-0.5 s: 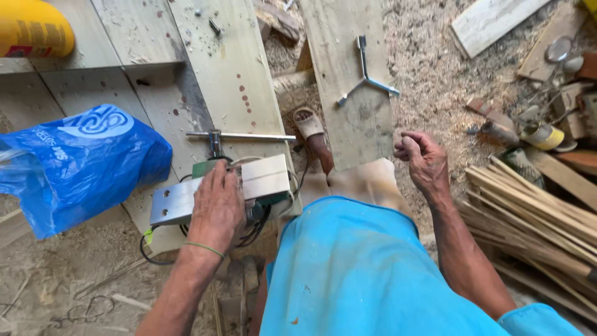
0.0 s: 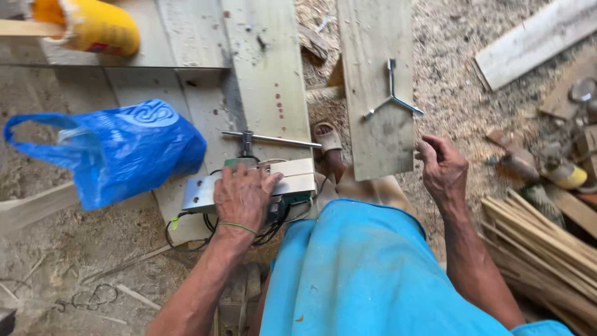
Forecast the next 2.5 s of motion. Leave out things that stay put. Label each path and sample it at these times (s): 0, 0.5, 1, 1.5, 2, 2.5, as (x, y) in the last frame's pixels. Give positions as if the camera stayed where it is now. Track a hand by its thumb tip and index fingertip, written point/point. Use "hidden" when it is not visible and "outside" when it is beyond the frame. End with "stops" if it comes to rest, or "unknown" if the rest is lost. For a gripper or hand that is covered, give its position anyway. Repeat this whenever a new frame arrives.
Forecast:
left hand: (273, 179)/(259, 177) (267, 187)/(254, 176) (261, 185)/(248, 174) (259, 184)/(246, 177) (258, 182)/(242, 173) (270, 195)/(253, 176)
right hand: (421, 142)/(421, 134) (325, 118)/(324, 107) (255, 46)/(259, 32) (198, 102)/(187, 92) (257, 108)/(253, 98) (277, 128)/(278, 132)

